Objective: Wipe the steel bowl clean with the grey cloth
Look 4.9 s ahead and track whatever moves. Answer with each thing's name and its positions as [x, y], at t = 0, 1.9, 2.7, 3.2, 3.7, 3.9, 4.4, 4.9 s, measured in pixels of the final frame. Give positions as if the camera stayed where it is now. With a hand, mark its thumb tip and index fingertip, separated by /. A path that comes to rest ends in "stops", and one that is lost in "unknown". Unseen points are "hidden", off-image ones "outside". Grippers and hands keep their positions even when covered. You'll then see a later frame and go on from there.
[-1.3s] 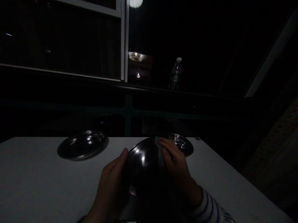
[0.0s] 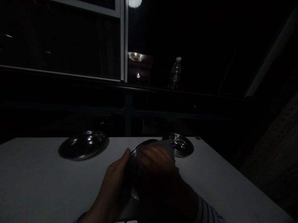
steel bowl: [142, 168] [145, 169] hidden hidden [131, 155] [133, 154] [144, 156] [141, 161]
grey cloth: [159, 149] [157, 151] [156, 148] [152, 156] [145, 162] [146, 161] [152, 155] [156, 152]
left hand: [132, 150]/[137, 161] [129, 144]/[137, 149] unknown
right hand: [144, 172]/[137, 159] [161, 152]/[153, 138] [154, 165]/[156, 150] [145, 175]/[140, 164] [132, 191]/[126, 178] [133, 193]/[125, 179] [137, 181]/[132, 165] [161, 147]/[155, 139]

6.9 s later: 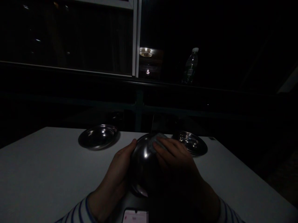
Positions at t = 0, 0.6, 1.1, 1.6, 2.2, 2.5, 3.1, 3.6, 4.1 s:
steel bowl: [149, 164] [138, 157] [143, 159] [141, 159] [143, 161] [144, 159] [143, 162] [143, 166] [144, 167]
grey cloth: [157, 141] [147, 134] [151, 137] [146, 143] [152, 140] [143, 150] [154, 140] [150, 143] [145, 147]
left hand: [140, 141]/[145, 143] [129, 135]/[136, 138] [132, 136]/[138, 141] [132, 137]/[138, 141] [133, 137]/[140, 143] [133, 137]/[139, 142] [133, 137]/[141, 143] [137, 139]/[143, 146] [136, 139]/[141, 145]
right hand: [153, 160]/[149, 149] [142, 153]/[137, 141] [148, 153]/[143, 144] [147, 162]/[141, 153] [147, 160]/[141, 149] [141, 169]/[134, 162] [148, 160]/[143, 150] [146, 162]/[141, 152] [147, 164]/[141, 153]

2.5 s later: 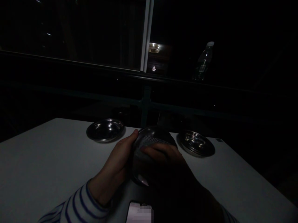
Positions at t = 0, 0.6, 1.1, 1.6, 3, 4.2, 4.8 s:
steel bowl: [152, 155] [150, 158] [150, 162] [151, 163] [152, 158] [150, 148] [151, 152]
grey cloth: [151, 146] [163, 136] [158, 140] [154, 143] [171, 134] [177, 133] [170, 135]
left hand: [141, 132]/[146, 138] [141, 133]/[148, 139] [145, 135]/[150, 142] [144, 134]/[149, 140] [141, 132]/[146, 137] [134, 127]/[139, 129] [137, 132]/[143, 134]
right hand: [149, 164]/[142, 157] [157, 156]/[151, 145] [155, 158]/[149, 147] [155, 160]/[149, 149] [172, 146]/[165, 136] [184, 146]/[175, 135] [175, 146]/[166, 136]

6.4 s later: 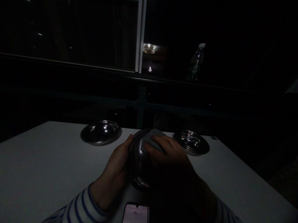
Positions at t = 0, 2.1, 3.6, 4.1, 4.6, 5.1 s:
steel bowl: [147, 160] [133, 131] [137, 134] stops
grey cloth: [153, 139] [152, 144] [151, 148] [160, 137] [159, 142] [154, 149]
left hand: [134, 136]/[141, 140] [112, 125]/[119, 120] [114, 124]/[121, 123] [115, 127]/[120, 123] [116, 127]/[121, 122] [115, 125]/[120, 122]
right hand: [146, 158]/[142, 147] [147, 160]/[142, 155] [154, 158]/[147, 152] [157, 153]/[152, 147] [157, 155]/[151, 148] [156, 161]/[150, 158]

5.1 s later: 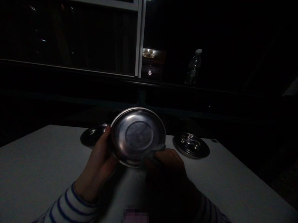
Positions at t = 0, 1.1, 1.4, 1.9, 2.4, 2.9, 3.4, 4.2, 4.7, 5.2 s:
steel bowl: [137, 137] [137, 139] [140, 142] [138, 141] [141, 147] [139, 146] [144, 157] [147, 164] [147, 163] [146, 160]
grey cloth: [153, 153] [158, 150] [164, 144] [162, 143] [164, 139] [162, 139] [161, 137] [157, 140] [156, 140] [158, 138]
left hand: [115, 128]/[120, 126] [116, 130]/[120, 128] [119, 131]/[124, 129] [117, 130]/[122, 128] [122, 132]/[127, 133] [120, 131]/[126, 132] [130, 134]/[136, 137] [137, 138]/[141, 143] [138, 138]/[142, 145] [135, 136]/[139, 142]
right hand: [155, 166]/[149, 162] [157, 158]/[154, 152] [165, 150]/[161, 145] [165, 148]/[162, 143] [166, 144]/[162, 138] [165, 144]/[160, 138] [164, 144]/[159, 137] [163, 148]/[155, 141] [161, 150]/[153, 144] [162, 150]/[154, 144]

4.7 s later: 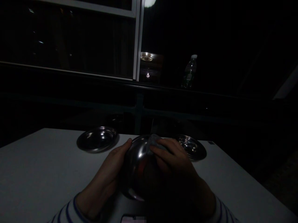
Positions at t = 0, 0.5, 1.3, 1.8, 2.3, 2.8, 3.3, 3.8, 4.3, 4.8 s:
steel bowl: [144, 167] [144, 164] [141, 154] [131, 141] [130, 142] [130, 143] [144, 160] [146, 164] [145, 165] [147, 169]
grey cloth: [153, 143] [155, 141] [161, 137] [155, 145] [145, 153] [145, 153] [154, 143] [157, 141] [147, 152] [156, 144]
left hand: [135, 141]/[139, 148] [133, 140]/[137, 146] [122, 136]/[127, 137] [110, 132]/[117, 129] unknown
right hand: [159, 154]/[151, 148] [159, 153]/[151, 147] [165, 148]/[159, 140] [158, 155]/[151, 148] [149, 164]/[143, 157] [144, 168]/[137, 163] [154, 156]/[150, 147] [160, 151]/[154, 142] [147, 165]/[143, 155] [149, 161]/[145, 151]

